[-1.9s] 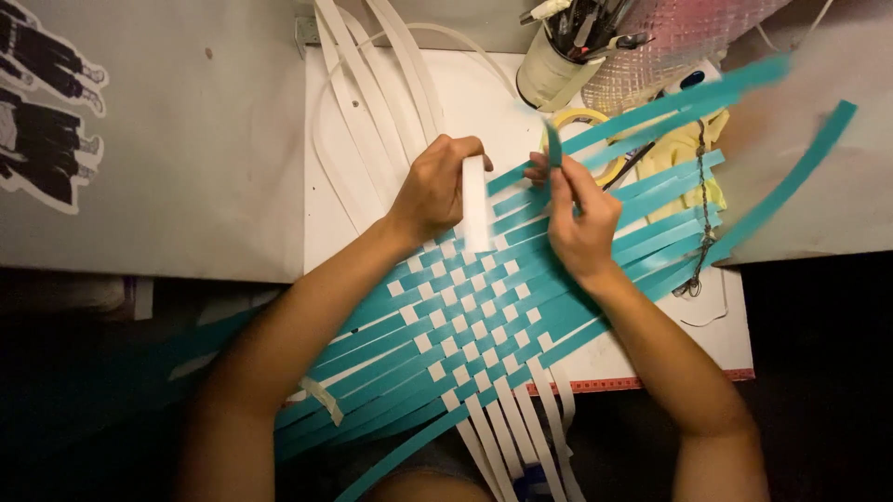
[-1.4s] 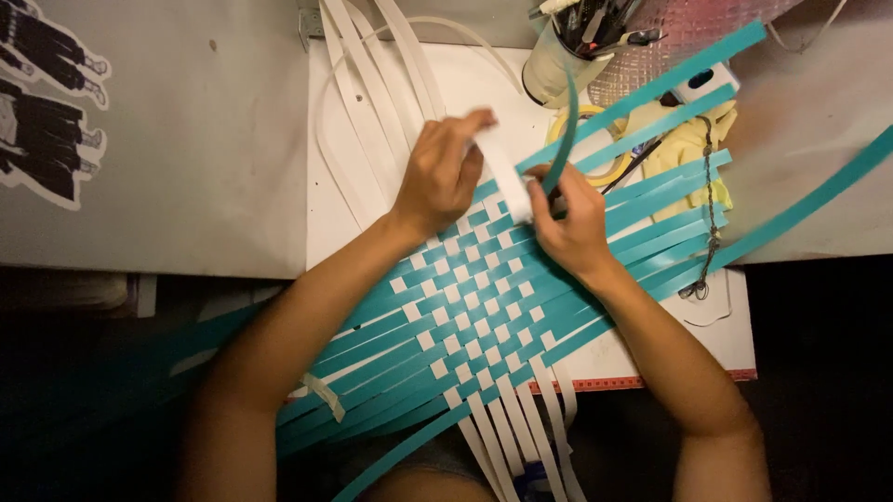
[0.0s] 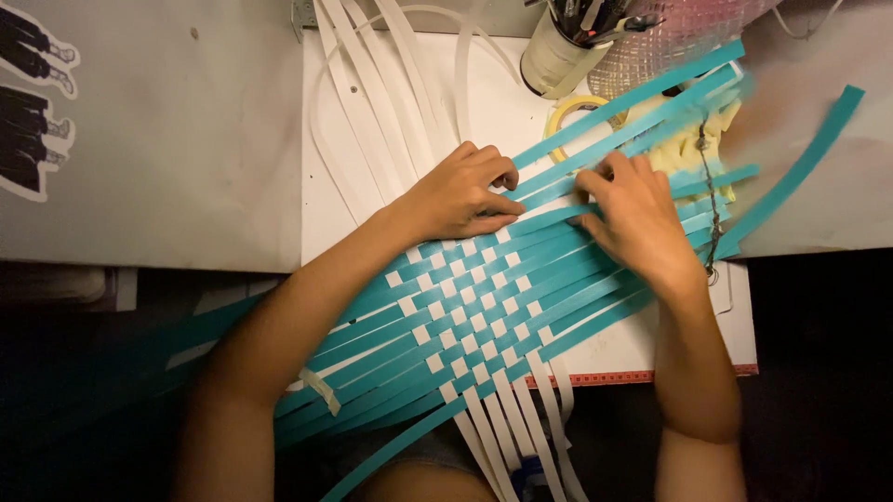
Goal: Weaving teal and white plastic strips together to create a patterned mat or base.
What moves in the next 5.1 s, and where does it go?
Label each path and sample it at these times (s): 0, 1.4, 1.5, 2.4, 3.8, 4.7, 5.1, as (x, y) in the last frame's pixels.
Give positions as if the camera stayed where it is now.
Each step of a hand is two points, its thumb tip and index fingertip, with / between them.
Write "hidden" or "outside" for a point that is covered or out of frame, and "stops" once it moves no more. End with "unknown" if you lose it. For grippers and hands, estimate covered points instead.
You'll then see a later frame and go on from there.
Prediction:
bunch of teal plastic strips: (593, 208) (514, 149) (521, 144) (517, 178) (524, 188) stops
left hand: (518, 217)/(522, 211) (527, 228)/(507, 217) (527, 226)/(508, 219) (534, 218)/(517, 213) (522, 196)/(522, 204) (522, 193)/(505, 196) (522, 189)/(520, 189)
right hand: (583, 221)/(583, 201) (560, 208)/(565, 184) (558, 211)/(567, 187) (538, 218)/(520, 203) (553, 202)/(559, 201) (752, 229)/(843, 245) (539, 168)/(536, 140)

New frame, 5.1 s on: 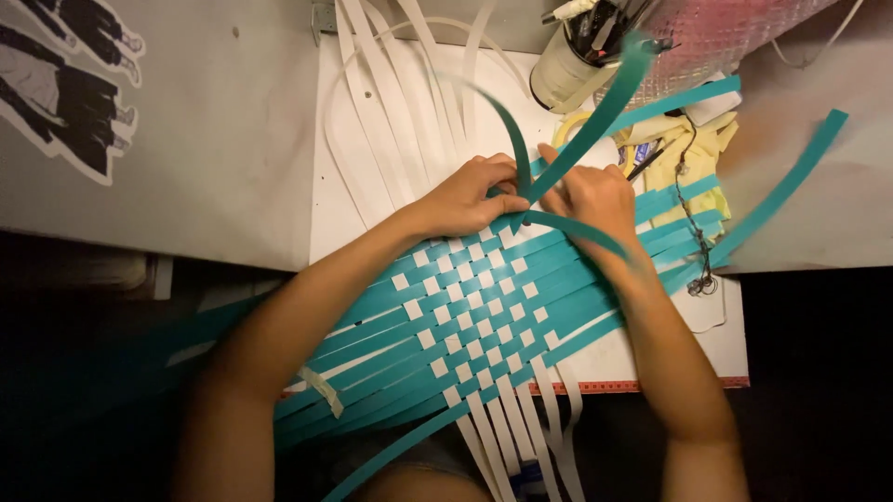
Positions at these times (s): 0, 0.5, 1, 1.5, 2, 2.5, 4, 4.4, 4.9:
left hand: (533, 197)/(529, 197) (527, 193)/(528, 193) (534, 185)/(532, 186) (525, 191)/(536, 169) (533, 193)/(536, 178) (536, 197)/(540, 187) (532, 201)/(550, 179) (532, 202)/(552, 183) (533, 202)/(549, 189)
right hand: (546, 178)/(545, 151) (558, 207)/(559, 199) (545, 221)/(556, 233) (726, 274)/(839, 277) (571, 226)/(602, 195) (543, 181)/(641, 101) (579, 232)/(584, 241) (584, 208)/(579, 201) (595, 161)/(549, 158)

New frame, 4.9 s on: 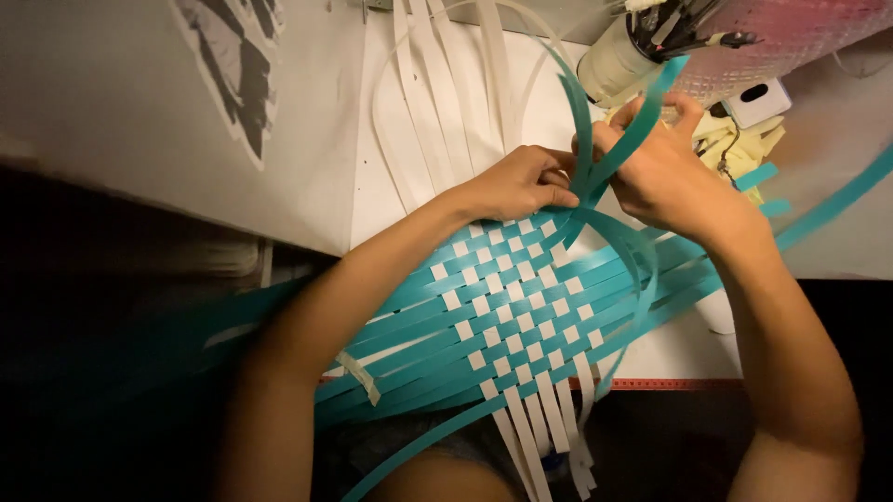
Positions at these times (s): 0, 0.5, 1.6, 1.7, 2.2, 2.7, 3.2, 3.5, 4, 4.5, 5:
bunch of teal plastic strips: (586, 188) (589, 187) (597, 197) (594, 195) (601, 197) (602, 210) (602, 214) (605, 215) (605, 214) (602, 212) (614, 223)
left hand: (580, 199)/(595, 187) (583, 201)/(578, 195) (588, 216)/(596, 216) (588, 216)/(587, 218) (599, 221)/(606, 198) (596, 220)/(608, 217) (595, 222)/(610, 227) (594, 225)/(604, 235) (593, 231)/(604, 231) (555, 227)/(586, 220) (603, 237)/(622, 215)
right hand: (646, 160)/(600, 156) (610, 139)/(592, 157) (636, 157)/(619, 196) (610, 154)/(613, 188) (629, 157)/(621, 194) (703, 224)/(710, 201) (636, 282)/(629, 270) (623, 250)/(653, 260) (642, 218)/(610, 188) (620, 204)/(614, 188) (605, 219)/(608, 216)

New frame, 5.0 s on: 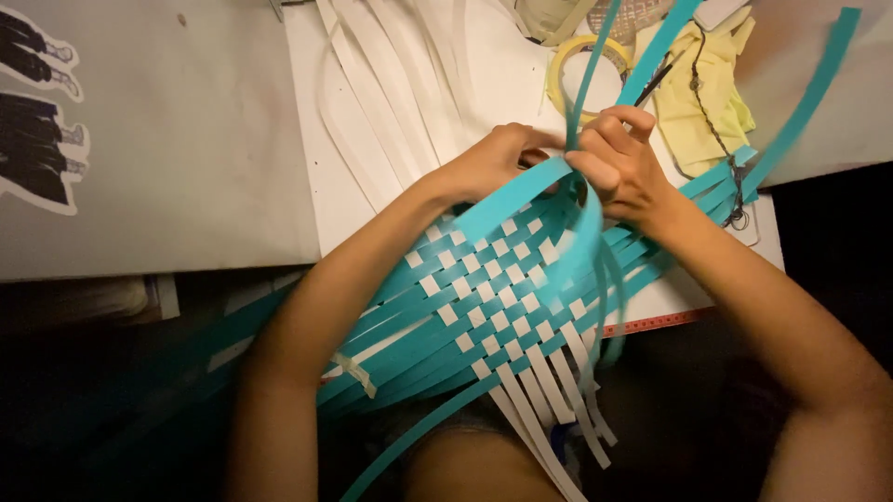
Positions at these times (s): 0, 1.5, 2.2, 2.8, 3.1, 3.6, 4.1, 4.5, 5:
bunch of teal plastic strips: (575, 167) (581, 172) (583, 170) (582, 173) (580, 176) (557, 198) (572, 174) (574, 184) (574, 182)
left hand: (568, 184)/(585, 156) (566, 192)/(573, 172) (545, 169)/(571, 171) (542, 174)/(564, 173) (535, 143)/(573, 148) (516, 138)/(553, 149) (545, 146)/(561, 146) (554, 167)/(581, 154) (576, 208)/(597, 108)
right hand: (562, 165)/(564, 161) (570, 166)/(552, 155) (567, 170)/(551, 167) (571, 173)/(564, 181) (575, 176)/(559, 170) (543, 197)/(535, 178) (579, 177)/(553, 158) (562, 175)/(544, 155) (567, 186)/(563, 143)

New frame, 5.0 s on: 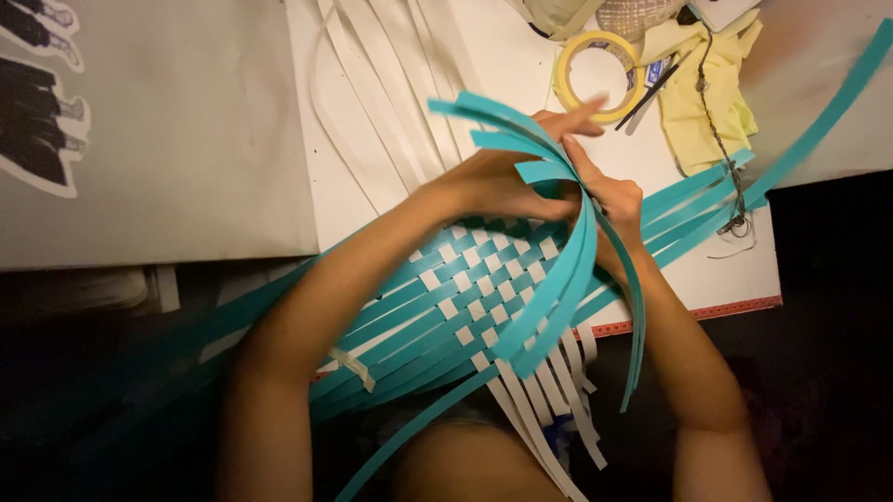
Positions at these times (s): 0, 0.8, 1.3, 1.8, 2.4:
bunch of teal plastic strips: (579, 181) (583, 180) (592, 168) stops
left hand: (580, 207)/(606, 106) (564, 141)/(575, 125) (515, 142)/(565, 143) (521, 138)/(556, 148) (464, 89)/(461, 34)
right hand: (571, 185)/(569, 141) (571, 180)/(554, 158) (574, 155)/(553, 166) (571, 166)/(558, 162) (575, 164)/(558, 163)

